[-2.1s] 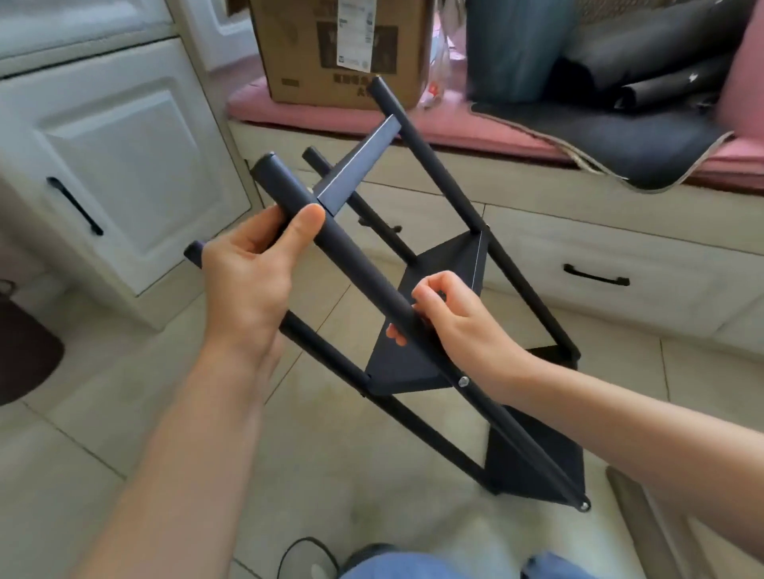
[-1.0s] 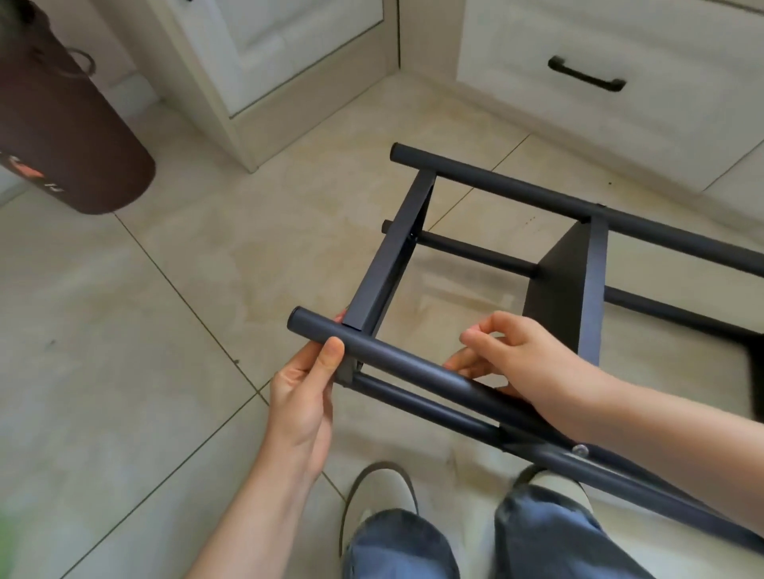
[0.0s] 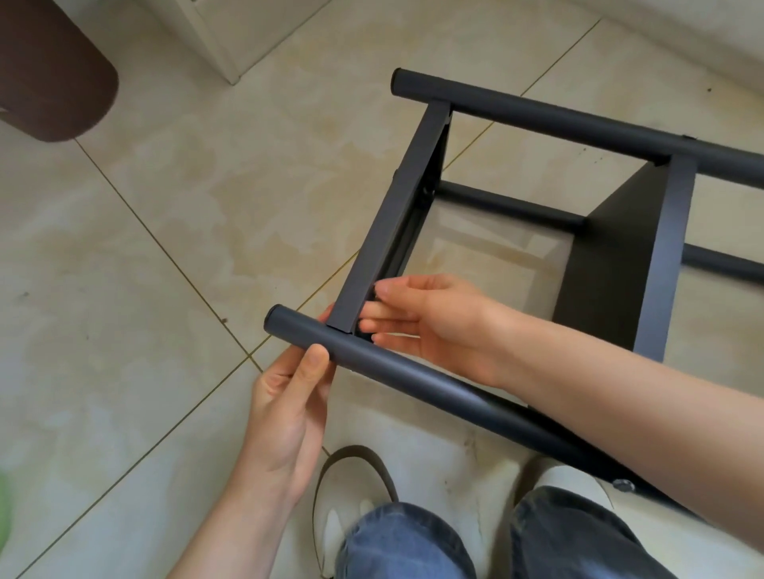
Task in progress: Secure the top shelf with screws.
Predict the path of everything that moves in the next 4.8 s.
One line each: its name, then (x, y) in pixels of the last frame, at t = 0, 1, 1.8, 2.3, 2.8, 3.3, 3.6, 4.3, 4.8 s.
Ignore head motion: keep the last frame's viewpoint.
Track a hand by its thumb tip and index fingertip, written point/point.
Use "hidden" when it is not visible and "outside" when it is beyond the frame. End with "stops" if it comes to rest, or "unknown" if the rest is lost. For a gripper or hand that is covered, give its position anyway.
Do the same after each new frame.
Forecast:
small metal nut: (381, 308) (362, 334) hidden hidden hidden hidden hidden hidden hidden
left hand: (331, 347)/(345, 322) (335, 344)/(331, 321) (338, 347)/(332, 321) (342, 349)/(325, 306) (332, 353)/(310, 283) (327, 347)/(313, 291) (327, 346)/(314, 291) (345, 357)/(376, 291) (333, 365)/(367, 310)
right hand: (373, 288)/(362, 295) (361, 309)/(359, 311) (347, 326)/(340, 329) (344, 327)/(331, 343) (346, 323)/(349, 336) (339, 319)/(335, 332) (344, 321)/(340, 336) stops

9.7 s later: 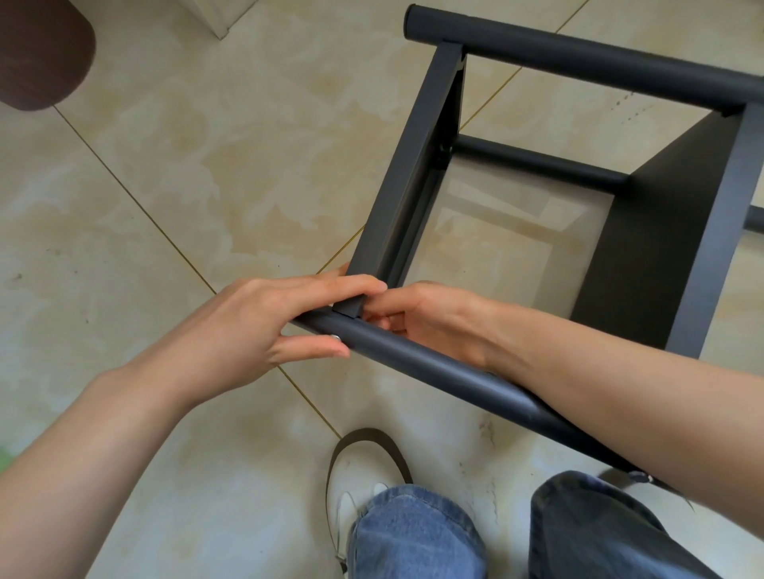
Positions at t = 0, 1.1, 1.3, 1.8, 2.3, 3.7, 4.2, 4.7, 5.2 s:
black three-tier shelf rack: (663, 242) (695, 265) (680, 291) outside hidden hidden hidden hidden hidden
left hand: (355, 353)/(383, 287) (350, 349)/(319, 209) (342, 341)/(326, 286) (363, 253)/(356, 230) unknown
right hand: (355, 309)/(360, 325) (416, 340)/(410, 359) (423, 365)/(428, 367) (496, 330)/(473, 320) unknown

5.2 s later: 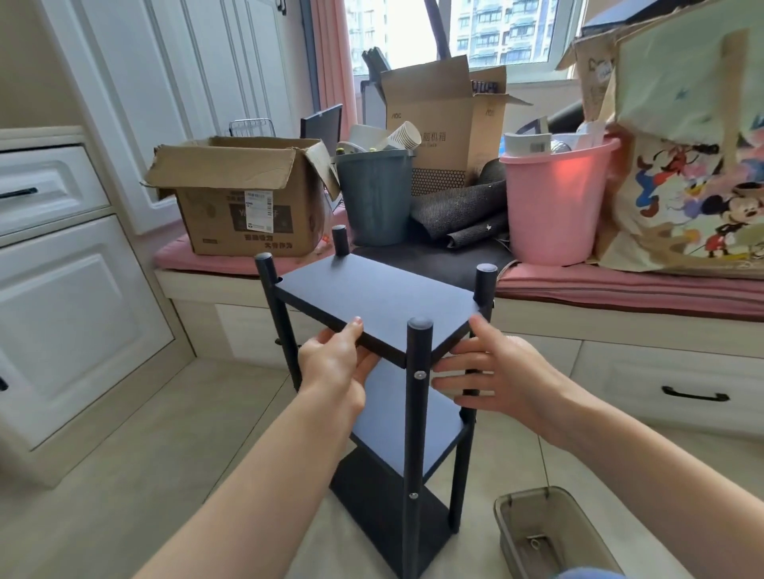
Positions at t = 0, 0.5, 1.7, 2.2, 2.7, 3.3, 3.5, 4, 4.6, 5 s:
black three-tier shelf rack: (394, 412) (372, 423) (373, 427) (376, 422) (376, 419) (390, 423) (398, 423) (400, 431) (396, 430) (393, 431)
left hand: (361, 321)/(352, 320) (393, 331)/(364, 334) (263, 332)/(265, 321) (314, 371)/(319, 376) (335, 336)/(343, 352) (425, 333)/(423, 327) (448, 333)/(452, 326) (451, 352)/(465, 342) (437, 349)/(443, 339) (455, 359)/(452, 347)
right hand: (463, 322)/(442, 359) (471, 319)/(464, 329) (460, 328)/(442, 362) (476, 283)/(456, 324) (404, 372)/(402, 334) (463, 348)/(457, 327) (487, 344)/(474, 325) (487, 343)/(477, 321) (469, 345)/(463, 319) (467, 345)/(454, 321)

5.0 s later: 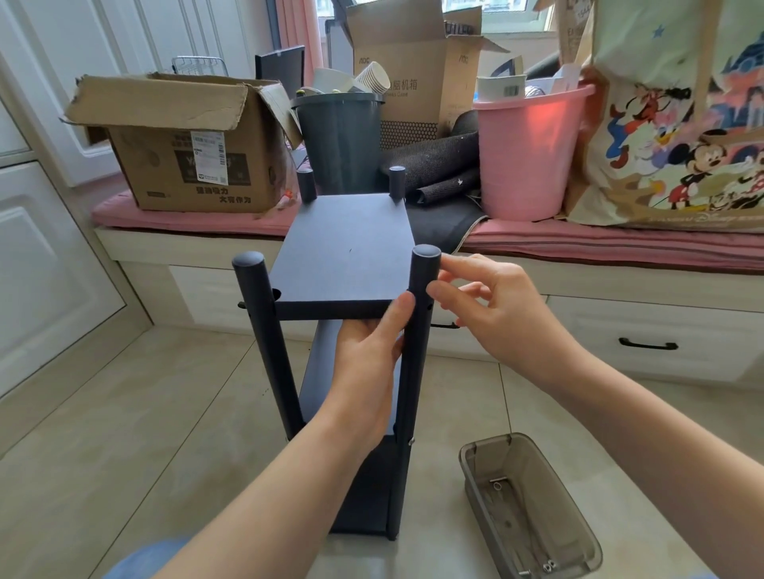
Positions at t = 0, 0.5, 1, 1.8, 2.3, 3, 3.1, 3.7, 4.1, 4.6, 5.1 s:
black three-tier shelf rack: (349, 376) (375, 370) (423, 366) (439, 361) (434, 368) (373, 367) (369, 368) (360, 370) (358, 372) stops
silver screw: hidden hidden hidden hidden hidden (476, 297) (475, 280) (451, 307) (446, 303) (439, 296) (441, 298)
left hand: (415, 297)/(414, 287) (443, 311)/(418, 286) (456, 294)/(438, 276) (464, 295)/(447, 275) (466, 297)/(437, 273) (440, 311)/(423, 292) (439, 313)/(428, 295) (412, 304)/(401, 286) (412, 300)/(401, 283) (409, 297)/(398, 281) (406, 288)/(392, 269)
right hand: (429, 282)/(415, 257) (466, 304)/(458, 281) (527, 448)/(521, 441) (519, 565)/(510, 544) (498, 504)/(488, 504) (485, 297)/(493, 308) (487, 283)/(491, 290) (464, 317)/(466, 322) (456, 313)/(458, 315) (439, 301)/(446, 300) (435, 305)/(443, 295)

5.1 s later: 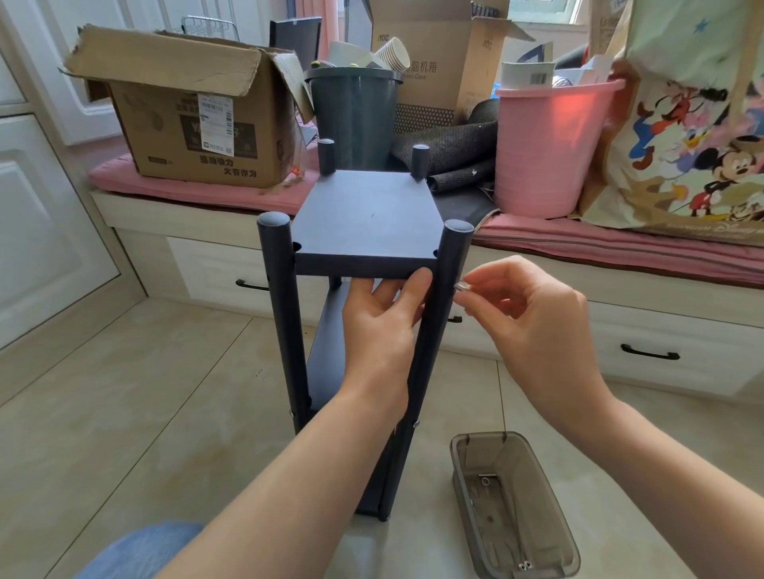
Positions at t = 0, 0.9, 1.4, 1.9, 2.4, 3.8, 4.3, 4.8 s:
left hand: (423, 273)/(408, 252) (421, 280)/(413, 258) (422, 281)/(412, 260) (421, 281)/(415, 262) (421, 281)/(413, 260) (413, 286)/(399, 257) (381, 297)/(390, 276) (356, 296)/(339, 244)
right hand: (454, 294)/(464, 284) (454, 285)/(458, 290) (455, 293)/(461, 287) (453, 286)/(465, 287) (455, 288)/(462, 284) (442, 284)/(463, 267) (408, 318)/(408, 247) (365, 298)/(386, 248)

